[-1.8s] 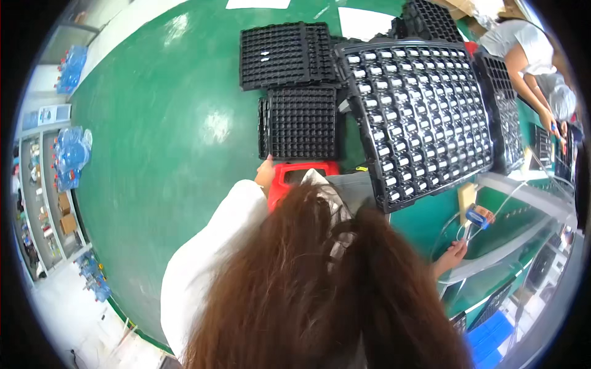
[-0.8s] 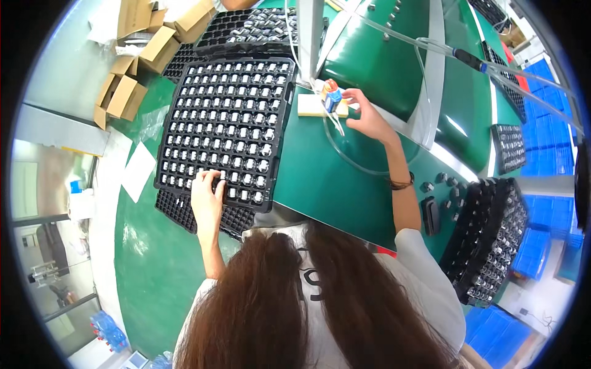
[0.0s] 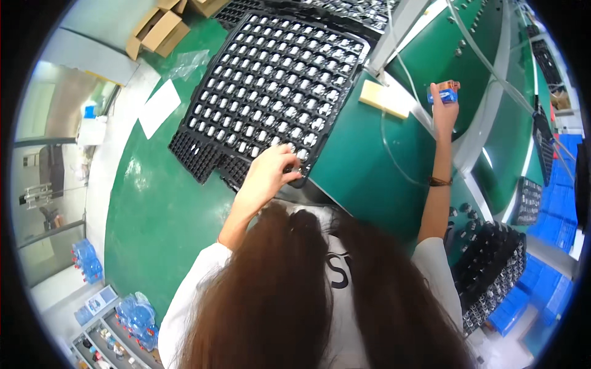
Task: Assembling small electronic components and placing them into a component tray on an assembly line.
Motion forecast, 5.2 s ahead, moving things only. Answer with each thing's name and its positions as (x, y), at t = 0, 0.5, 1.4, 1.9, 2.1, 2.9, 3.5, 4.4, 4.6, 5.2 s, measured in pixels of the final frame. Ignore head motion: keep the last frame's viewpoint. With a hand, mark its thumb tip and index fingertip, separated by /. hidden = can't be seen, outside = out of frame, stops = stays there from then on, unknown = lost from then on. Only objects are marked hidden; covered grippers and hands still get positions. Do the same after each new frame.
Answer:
blue and orange corded tool: (445, 92) (461, 82) (390, 125) (386, 132) (384, 133) (396, 96) (394, 94) (444, 84) (392, 105) (403, 97)
small metal component: (302, 155) (297, 171) (360, 134) (364, 134) (363, 134) hidden hidden hidden (457, 79) (457, 79)
small metal component: (310, 139) (310, 139) (310, 139) (310, 139) (310, 139) (307, 149) (304, 157) (339, 120) (355, 120) hidden
left hand: (298, 176)/(295, 167) (293, 178)/(294, 172) (357, 128)/(363, 120) (361, 132)/(357, 116) (359, 133)/(352, 118) (305, 152)/(306, 142) (298, 160)/(302, 154) (336, 116)/(342, 110) (349, 120)/(353, 114) (309, 132)/(305, 119)
right hand: (432, 86)/(436, 88) (450, 75)/(458, 79) (389, 118)/(379, 113) (382, 129)/(372, 122) (379, 131)/(371, 124) (393, 113)/(414, 94) (386, 107)/(400, 93) (438, 78)/(440, 78) (390, 101)/(382, 96) (385, 96)/(393, 93)

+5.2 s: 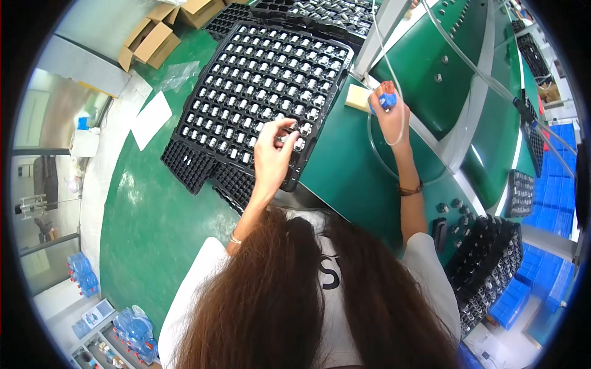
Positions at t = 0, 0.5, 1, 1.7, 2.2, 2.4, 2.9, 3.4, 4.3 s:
blue and orange corded tool: (387, 97) (379, 97) (381, 97) (439, 80) (383, 108) (373, 116) (376, 105) (374, 92) (374, 92)
small metal component: (299, 144) (296, 143) (300, 133) (322, 131) (351, 116) (351, 119) hidden hidden hidden
left hand: (296, 136)/(292, 123) (297, 146)/(297, 140) (290, 127)/(292, 129) (314, 126)/(320, 119) (344, 116)/(347, 111) (345, 119)/(347, 114) (318, 120)/(315, 109) (113, 221)/(39, 137) (243, 73)/(233, 60)
right hand: (370, 97)/(377, 94) (379, 121)/(398, 101) (367, 104)/(385, 89) (429, 74)/(438, 75) (379, 102)/(375, 96) (362, 114)/(361, 105) (363, 104)/(365, 99) (415, 113)/(431, 97) (504, 204)/(511, 172)

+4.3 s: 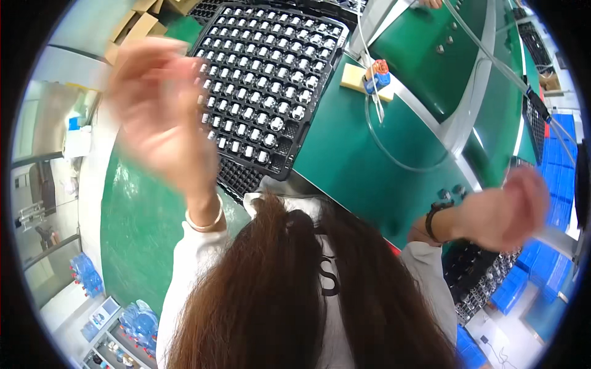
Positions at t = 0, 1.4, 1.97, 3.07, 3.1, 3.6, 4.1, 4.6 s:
blue and orange corded tool: (377, 77) (438, 65) (373, 101) (375, 80) (375, 80) (421, 62) (419, 74) (379, 97)
small metal component: hidden (329, 96) (353, 101) hidden hidden hidden (452, 44) (452, 44)
small metal component: hidden hidden hidden (311, 91) (313, 92) (325, 101) (354, 93) (359, 98)
left hand: (222, 67)/(209, 53) (311, 104)/(317, 94) (349, 109)/(348, 97) (295, 79)/(301, 84) (293, 81)/(301, 86) (306, 97)/(314, 93) (341, 93)/(347, 89) (339, 102)/(335, 86)
right hand: (512, 215)/(522, 181) (428, 58)/(439, 59) (373, 90)/(364, 89) (379, 111)/(394, 95) (377, 108)/(393, 92) (411, 57)/(419, 55) (419, 65)/(418, 62) (377, 85)/(374, 82)

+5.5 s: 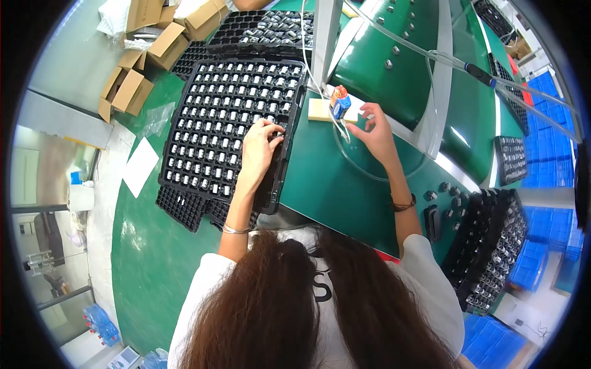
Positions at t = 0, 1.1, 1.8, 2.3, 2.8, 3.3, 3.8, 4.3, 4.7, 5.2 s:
blue and orange corded tool: (340, 102) (376, 91) (340, 127) (346, 113) (339, 102) (339, 102) (389, 71) (396, 74) (341, 121) (345, 101)
small metal component: (275, 133) (303, 109) (302, 132) (295, 119) (337, 86) (371, 63) (396, 47) (377, 55) stops
small metal component: hidden hidden hidden hidden (261, 118) (273, 132) (297, 127) (314, 119) (317, 123) hidden
left hand: (282, 138)/(279, 130) (308, 119)/(315, 112) (319, 133)/(317, 121) (302, 131)/(297, 116) (270, 117)/(267, 116) (261, 130)/(271, 129) (288, 132)/(291, 123) (312, 124)/(317, 118) (320, 129)/(321, 121) (268, 136)/(261, 130)
right hand: (348, 128)/(362, 110) (369, 87)/(367, 85) (333, 125)/(328, 117) (335, 113)/(335, 108) (341, 122)/(359, 101) (349, 126)/(360, 106) (376, 70)/(385, 67) (384, 70)/(394, 66) (337, 115)/(333, 110) (333, 103)/(342, 96)

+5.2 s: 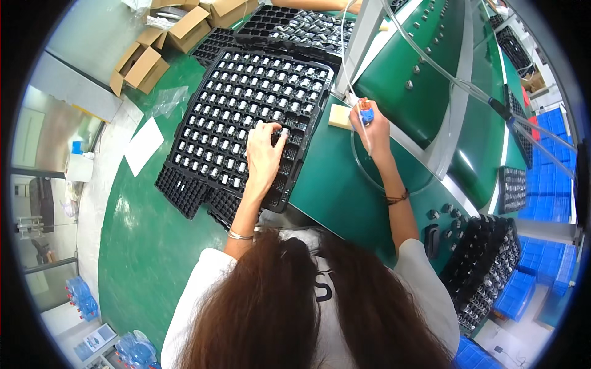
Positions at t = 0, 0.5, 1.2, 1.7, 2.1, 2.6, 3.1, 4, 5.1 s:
blue and orange corded tool: (365, 112) (360, 111) (385, 99) (416, 90) (360, 128) (367, 127) (356, 133) (363, 113) (365, 135)
small metal component: hidden (279, 127) (307, 132) (331, 126) (343, 128) (338, 132) (337, 136) hidden (422, 70)
small metal component: hidden hidden hidden hidden hidden hidden hidden (280, 134) (353, 147)
left hand: (285, 134)/(278, 127) (281, 127)/(278, 128) (297, 132)/(301, 126) (323, 129)/(325, 122) (338, 133)/(339, 125) (333, 132)/(337, 129) (334, 140)/(334, 131) (268, 128)/(275, 129) (350, 151)/(350, 151)
right hand: (353, 112)/(362, 106) (354, 133)/(377, 111) (373, 96)/(382, 94) (404, 84)/(413, 83) (358, 122)/(352, 117) (364, 121)/(359, 114) (348, 129)/(345, 120) (371, 144)/(383, 129) (357, 139)/(351, 128)

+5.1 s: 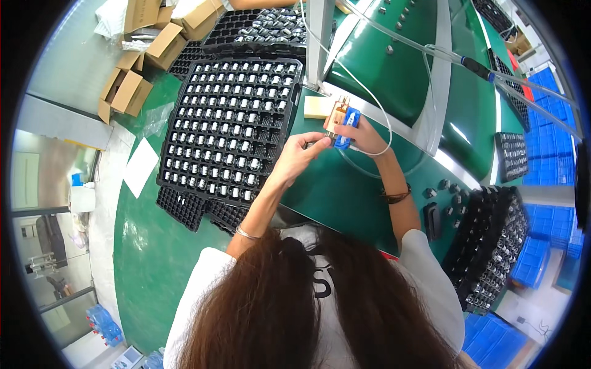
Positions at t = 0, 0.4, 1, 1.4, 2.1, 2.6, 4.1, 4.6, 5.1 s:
blue and orange corded tool: (343, 123) (371, 109) (349, 119) (333, 126) (330, 129) (341, 98) (336, 99) (336, 99) (345, 94)
small metal component: (330, 137) (338, 167) (328, 167) (328, 167) (328, 167) (328, 167) hidden hidden hidden
left hand: (329, 141)/(331, 141) (334, 171)/(335, 159) (305, 141)/(303, 126) (312, 140)/(308, 128) (310, 142)/(305, 129) (329, 173)/(331, 153) (318, 178)/(319, 173) (241, 167)/(234, 156) (266, 171)/(260, 161)
right hand: (335, 128)/(328, 118) (364, 113)/(358, 102) (348, 113)/(337, 109) (331, 122)/(320, 119) (328, 126)/(319, 121) (326, 107)/(339, 94) (509, 321)/(511, 314) (358, 120)/(363, 101) (335, 98)/(343, 94)

